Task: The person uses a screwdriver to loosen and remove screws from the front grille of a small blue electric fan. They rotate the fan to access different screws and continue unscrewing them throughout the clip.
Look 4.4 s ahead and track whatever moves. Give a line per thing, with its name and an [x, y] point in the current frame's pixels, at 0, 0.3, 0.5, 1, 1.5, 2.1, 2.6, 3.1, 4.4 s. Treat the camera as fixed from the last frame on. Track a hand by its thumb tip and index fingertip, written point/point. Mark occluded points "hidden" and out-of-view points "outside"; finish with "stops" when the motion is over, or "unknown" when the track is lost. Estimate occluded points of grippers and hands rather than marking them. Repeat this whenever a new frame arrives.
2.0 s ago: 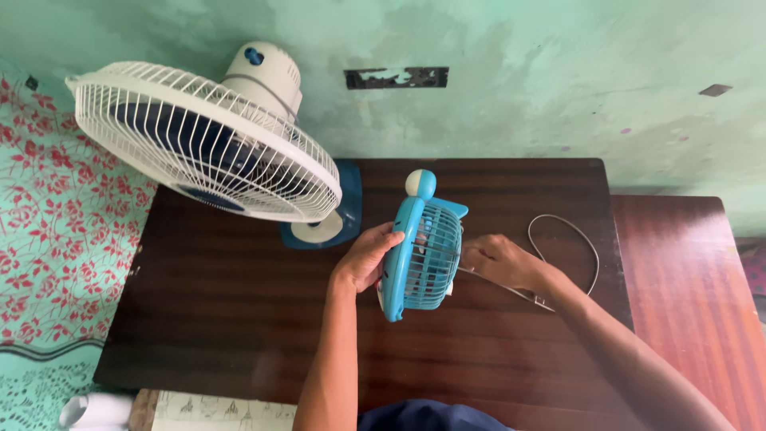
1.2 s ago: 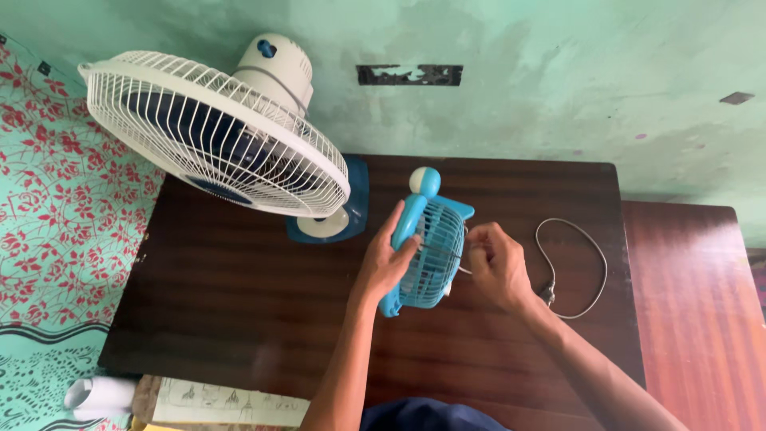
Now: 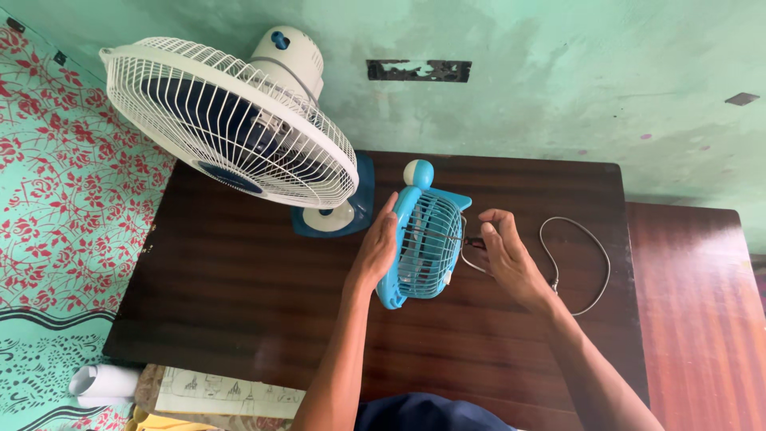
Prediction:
small blue electric fan: [421, 241] [424, 241] [423, 243] [431, 246] [434, 241] [424, 242] [422, 239] [405, 240] [423, 246]
long thin screwdriver with dark handle: [455, 238] [457, 240] [457, 240] [472, 238] [471, 243] [461, 241] [459, 237] [429, 237] [518, 231]
left hand: [391, 212]/[395, 193] [391, 214]/[395, 195] [392, 215]/[397, 196] [410, 241]/[418, 227] [406, 232]/[417, 231] [394, 230]/[406, 230] [401, 245]/[389, 209] [370, 243]/[360, 207] [393, 220]/[390, 211]
right hand: [484, 231]/[480, 225] [477, 249]/[483, 223] [487, 235]/[491, 220] [503, 233]/[508, 220] [496, 254]/[502, 230] [487, 241]/[488, 225] [471, 239]/[480, 221] [433, 241]/[437, 224] [507, 247]/[503, 244]

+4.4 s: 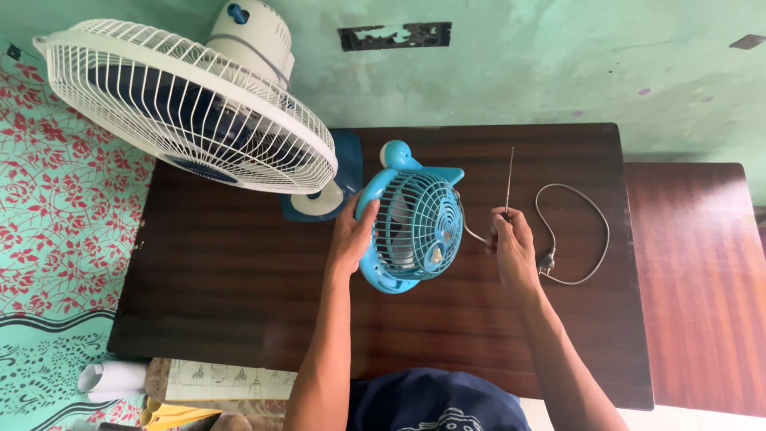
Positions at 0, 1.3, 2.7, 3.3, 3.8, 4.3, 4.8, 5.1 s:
small blue electric fan: [410, 224] [420, 244] [419, 245] [446, 239] [437, 248] [445, 262] [443, 276] [432, 229]
long thin screwdriver with dark handle: [507, 201] [510, 230] [495, 248] [507, 181] [496, 187] [504, 168] [481, 165] [498, 214]
left hand: [376, 199]/[374, 190] [388, 210]/[366, 198] [403, 182]/[392, 181] [398, 215]/[378, 225] [398, 217]/[390, 225] [406, 236]/[393, 222] [444, 245]/[442, 224] [426, 210]/[424, 186]
right hand: [498, 218]/[494, 215] [518, 236]/[517, 229] [491, 255]/[486, 253] [501, 191]/[500, 188] [494, 203]/[487, 196] [500, 182]/[500, 180] [479, 182]/[477, 175] [500, 218]/[491, 201]

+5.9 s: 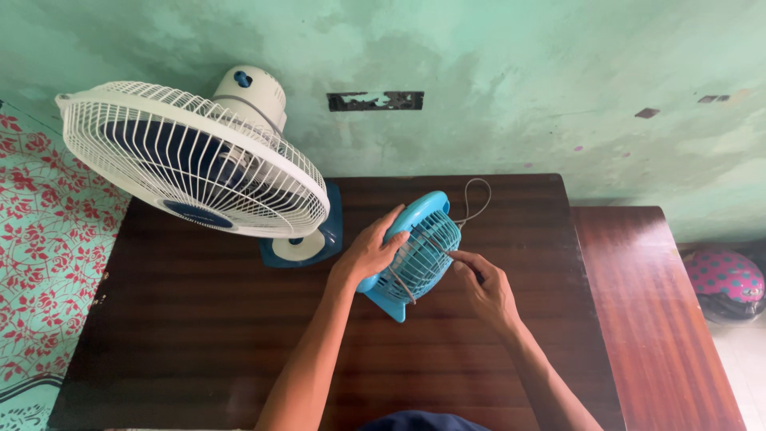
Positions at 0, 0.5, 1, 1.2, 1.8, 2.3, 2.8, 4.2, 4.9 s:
long thin screwdriver with dark handle: [452, 256] [444, 260] [437, 249] [432, 243] [429, 239] [434, 247] [430, 248] [423, 238] [436, 247]
left hand: [407, 232]/[400, 205] [401, 218]/[400, 203] [397, 211]/[400, 202] [396, 210]/[401, 200] [392, 211]/[394, 200] [394, 214]/[395, 204] [403, 220]/[388, 201] [382, 209]/[382, 200] [395, 212]/[392, 200]
right hand: [460, 264]/[452, 254] [453, 256]/[434, 252] [442, 241]/[423, 233] [431, 252]/[419, 236] [439, 250]/[431, 233] [435, 237]/[421, 237] [427, 245]/[425, 233] [423, 230]/[411, 231] [445, 246]/[433, 236]

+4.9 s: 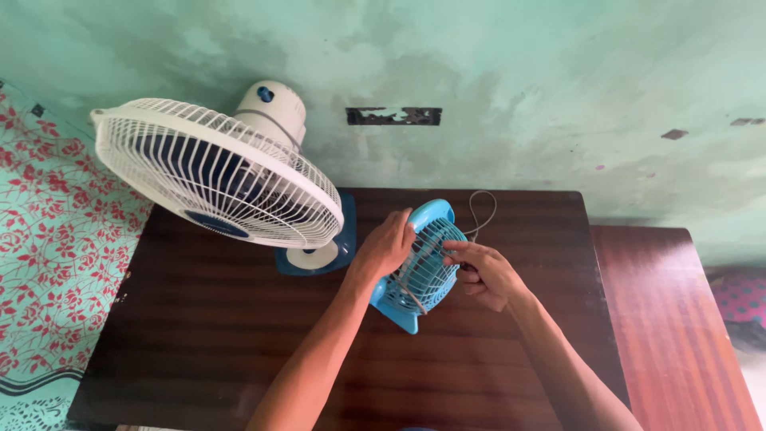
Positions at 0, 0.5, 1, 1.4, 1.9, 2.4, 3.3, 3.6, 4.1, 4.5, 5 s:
long thin screwdriver with dark handle: [449, 257] [451, 253] [446, 246] [445, 247] [448, 242] [449, 241] [450, 250] stops
left hand: [411, 220]/[408, 208] [420, 219]/[411, 205] [401, 208]/[400, 200] [397, 213]/[401, 207] [400, 214]/[397, 206] [397, 214]/[398, 206] [402, 219]/[393, 213] [407, 245]/[396, 218] [399, 243]/[389, 217] [399, 245]/[388, 219] [407, 205]/[398, 220]
right hand: [458, 257]/[447, 246] [457, 254]/[457, 242] [472, 242]/[472, 235] [467, 238]/[467, 235] [479, 239]/[469, 242] [477, 238]/[473, 228] [475, 252]/[480, 237] [486, 245]/[480, 241] [479, 247]/[476, 237] [473, 251]/[478, 235] [475, 254]/[479, 236]

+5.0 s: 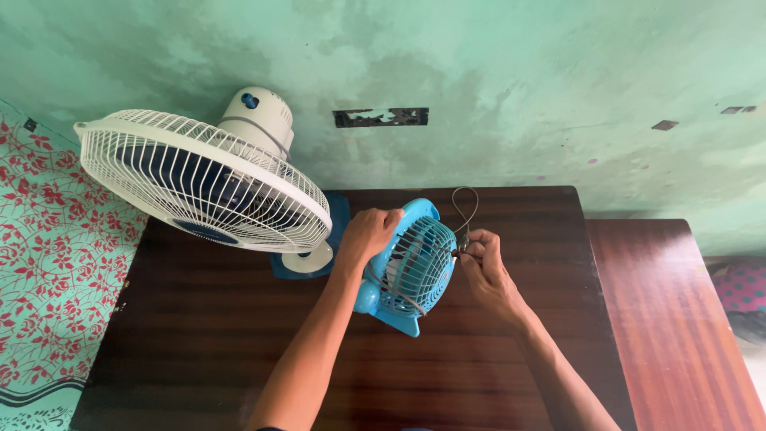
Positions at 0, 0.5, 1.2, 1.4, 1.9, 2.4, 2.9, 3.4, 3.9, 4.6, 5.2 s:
small blue electric fan: [409, 266] [412, 269] [414, 270] [413, 270] [413, 270] [415, 268] [417, 274] [416, 274] [405, 271] [390, 265] [391, 272]
long thin screwdriver with dark handle: [442, 250] [444, 258] [457, 261] [450, 260] [457, 257] [453, 254] [463, 256] [460, 258] [445, 254] [424, 251] [420, 266]
left hand: [399, 210]/[391, 224] [410, 212]/[408, 215] [410, 213]/[411, 213] [409, 213]/[409, 215] [408, 213]/[409, 215] [406, 212]/[405, 217] [399, 253]/[412, 249] [398, 254]/[417, 252] [392, 259]/[379, 229] [372, 252]/[365, 217] [378, 254]/[368, 218]
right hand: [467, 256]/[471, 237] [468, 262]/[469, 252] [467, 267]/[481, 248] [477, 265]/[483, 248] [475, 261]/[484, 245] [484, 256]/[484, 245] [486, 253]/[486, 240] [493, 248]/[485, 246] [469, 257]/[470, 239] [429, 256]/[434, 238] [415, 274]/[409, 269]

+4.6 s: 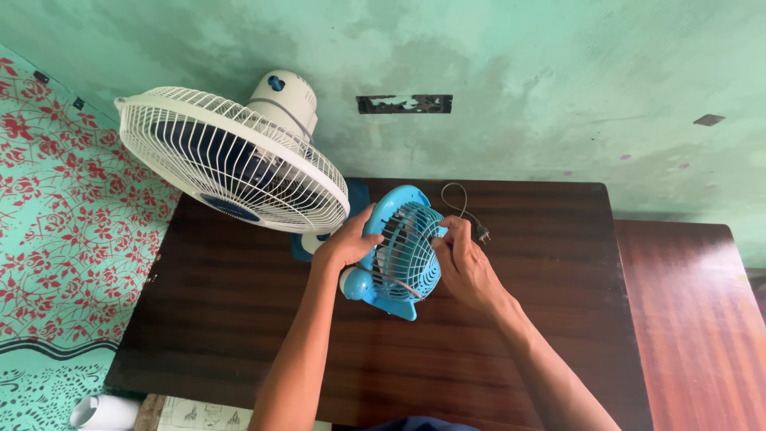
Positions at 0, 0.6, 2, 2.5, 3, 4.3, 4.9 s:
small blue electric fan: [399, 251] [399, 258] [410, 267] [415, 267] [423, 259] [413, 258] [413, 259]
long thin screwdriver with dark handle: [432, 238] [427, 253] [439, 263] [448, 267] [464, 246] [454, 245] [456, 246]
left hand: [382, 237]/[377, 202] [387, 239]/[380, 203] [405, 249]/[402, 213] [405, 237]/[416, 240] [411, 223]/[422, 246] [391, 226]/[410, 242] [392, 225]/[410, 234]
right hand: [436, 244]/[443, 226] [421, 260]/[415, 255] [431, 259]/[425, 262] [453, 263]/[446, 278] [470, 252]/[468, 248] [477, 242]/[477, 233] [462, 246]/[465, 238]

